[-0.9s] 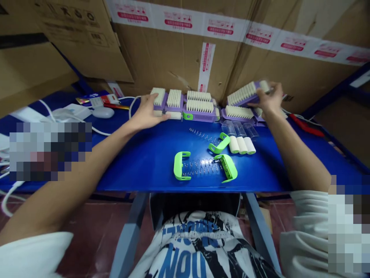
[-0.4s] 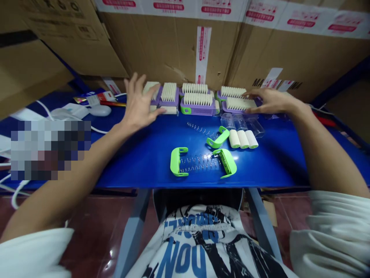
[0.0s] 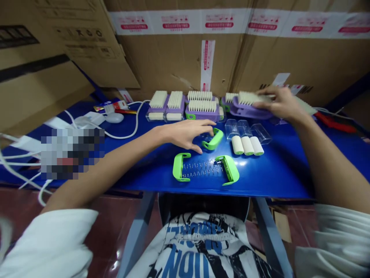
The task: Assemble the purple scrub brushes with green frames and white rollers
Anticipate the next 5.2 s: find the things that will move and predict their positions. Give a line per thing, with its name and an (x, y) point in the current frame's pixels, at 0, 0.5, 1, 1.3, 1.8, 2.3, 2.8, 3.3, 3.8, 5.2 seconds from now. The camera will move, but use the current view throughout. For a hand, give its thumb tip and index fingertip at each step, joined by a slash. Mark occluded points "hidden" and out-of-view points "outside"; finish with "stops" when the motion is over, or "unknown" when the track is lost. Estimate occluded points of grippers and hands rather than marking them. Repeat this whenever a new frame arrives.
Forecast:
purple scrub brush: (250, 106) (240, 102) (225, 111) (223, 111) (222, 114) (208, 121) (201, 122) (204, 121) (198, 122) (198, 128)
green frame with spring: (214, 140) (156, 61) (196, 111) (195, 110) (195, 114) (197, 131) (198, 144) hidden hidden hidden
white roller: (257, 146) (257, 146) (257, 146) (257, 146) (257, 146) (257, 146) (257, 146) (210, 102) (197, 104) (200, 105)
left hand: (203, 151)/(215, 140) (172, 79)/(166, 33) (213, 131)/(205, 94) (213, 132)/(196, 95) (211, 133)/(200, 103) (215, 141)/(208, 79) (204, 132)/(208, 104) (211, 136)/(200, 104) (212, 133)/(193, 102) (204, 120)/(204, 100)
right hand: (253, 105)/(254, 97) (246, 104)/(246, 91) (229, 109)/(224, 99) (228, 110)/(222, 98) (229, 111)/(222, 102) (194, 119)/(200, 107) (255, 148)/(258, 139) (223, 105)/(214, 94) (200, 112)/(195, 99) (272, 123)/(272, 116)

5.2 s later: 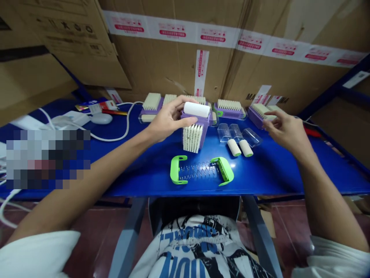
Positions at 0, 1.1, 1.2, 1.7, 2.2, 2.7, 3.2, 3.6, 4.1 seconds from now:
purple scrub brush: (195, 131) (197, 129) (215, 110) (230, 118) (230, 118) (230, 118) hidden hidden hidden
purple scrub brush: (259, 114) (259, 114) (259, 114) (259, 114) (261, 112) (270, 98) hidden hidden (232, 129)
green frame with spring: (176, 170) (176, 170) (176, 170) (176, 170) (172, 140) (166, 99) (171, 107) (194, 120) (199, 142)
white roller: (197, 110) (201, 107) (233, 90) hidden hidden hidden hidden hidden hidden
clear plastic cover: (252, 137) (201, 106) (234, 89) hidden hidden hidden hidden hidden hidden
left hand: (200, 124)/(199, 104) (202, 138)/(195, 89) (195, 127)/(186, 86) (170, 129)/(155, 95) (196, 186)/(208, 146) (180, 118)/(177, 91) (185, 124)/(188, 105) (201, 140)/(210, 100) (215, 150)/(207, 101)
right hand: (258, 127)/(257, 121) (204, 115)/(203, 99) (230, 99)/(233, 89) (248, 115)/(250, 124) (259, 117)/(272, 104) (245, 118)/(258, 87) (238, 125)/(243, 96) (226, 140)/(224, 110) (212, 143)/(202, 120)

